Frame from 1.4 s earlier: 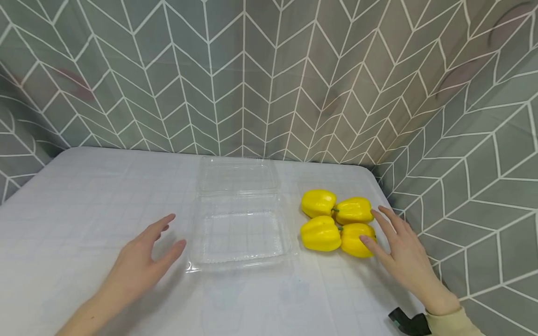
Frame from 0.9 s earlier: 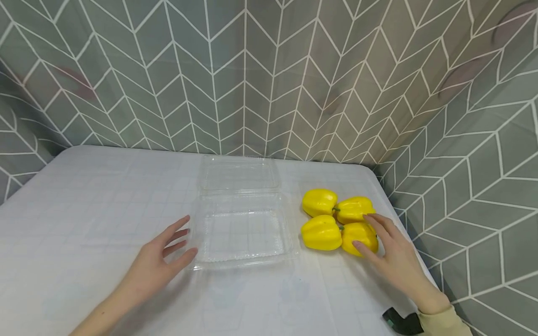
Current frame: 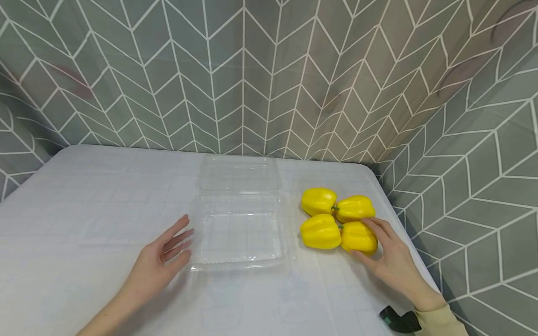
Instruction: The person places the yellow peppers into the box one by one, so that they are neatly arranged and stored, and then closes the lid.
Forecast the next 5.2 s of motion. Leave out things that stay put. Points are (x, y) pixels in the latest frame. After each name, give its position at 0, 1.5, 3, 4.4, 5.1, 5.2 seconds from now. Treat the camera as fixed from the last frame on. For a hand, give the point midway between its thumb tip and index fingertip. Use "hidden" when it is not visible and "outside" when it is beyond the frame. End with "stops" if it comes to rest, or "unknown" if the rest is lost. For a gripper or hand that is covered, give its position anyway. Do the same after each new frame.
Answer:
yellow bell pepper: (359, 238) (363, 234) (343, 216) (290, 209) (269, 214) (267, 216)
right hand: (358, 239) (367, 237) (344, 218) (290, 211) (267, 214) (266, 216)

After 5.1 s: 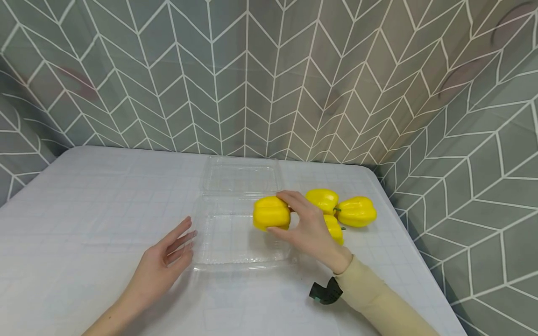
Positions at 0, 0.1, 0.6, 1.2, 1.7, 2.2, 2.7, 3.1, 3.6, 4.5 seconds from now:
yellow bell pepper: (272, 214) (270, 216) (266, 219) stops
right hand: (270, 214) (268, 216) (263, 219) (262, 222) (268, 217) (266, 218) (268, 217) (272, 213) (300, 199) (346, 196)

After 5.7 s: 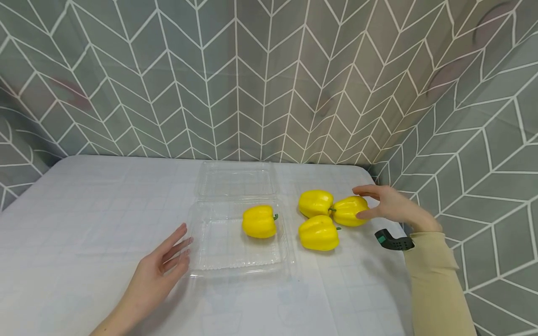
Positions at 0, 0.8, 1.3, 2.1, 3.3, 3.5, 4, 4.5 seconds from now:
yellow bell pepper: (351, 212) (353, 212) (353, 211) (353, 210) (359, 200) (359, 196) (357, 190) (350, 188)
right hand: (353, 204) (355, 209) (354, 209) (354, 209) (360, 198) (361, 195) (360, 188) (355, 186)

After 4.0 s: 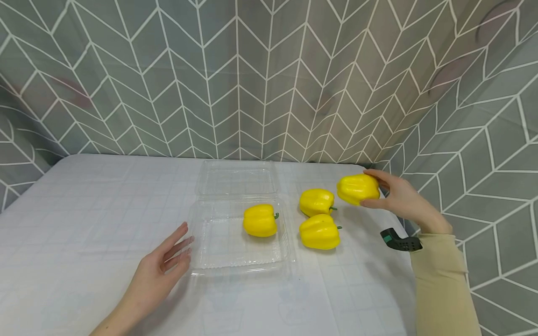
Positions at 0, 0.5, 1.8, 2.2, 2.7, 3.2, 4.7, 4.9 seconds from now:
yellow bell pepper: (358, 189) (352, 187) (322, 190) (313, 190) (303, 189) (294, 190) (267, 194) (263, 195)
right hand: (361, 187) (356, 185) (326, 189) (317, 190) (306, 189) (297, 189) (269, 194) (264, 195)

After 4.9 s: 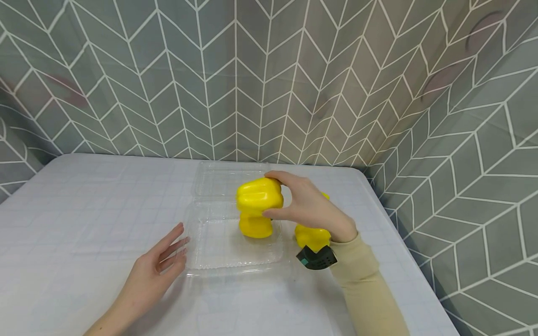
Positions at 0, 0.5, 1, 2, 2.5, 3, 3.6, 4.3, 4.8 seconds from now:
yellow bell pepper: (260, 196) (249, 202) (240, 206) (226, 218) (221, 223) (217, 227) stops
right hand: (261, 196) (249, 201) (241, 206) (226, 219) (221, 223) (216, 227) (213, 231) (218, 229) (221, 226)

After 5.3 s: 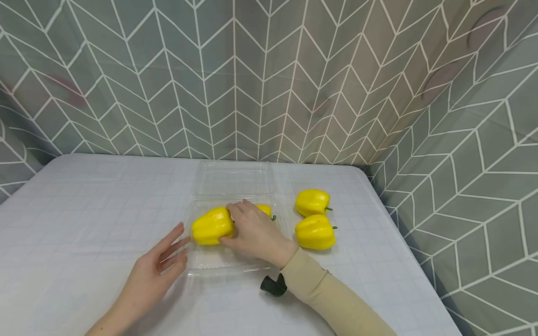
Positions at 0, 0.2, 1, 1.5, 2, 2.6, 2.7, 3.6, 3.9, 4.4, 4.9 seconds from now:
right hand: (221, 225) (222, 224) (230, 226) (243, 215) (269, 201) (302, 188) (306, 188) (318, 196) (317, 202) stops

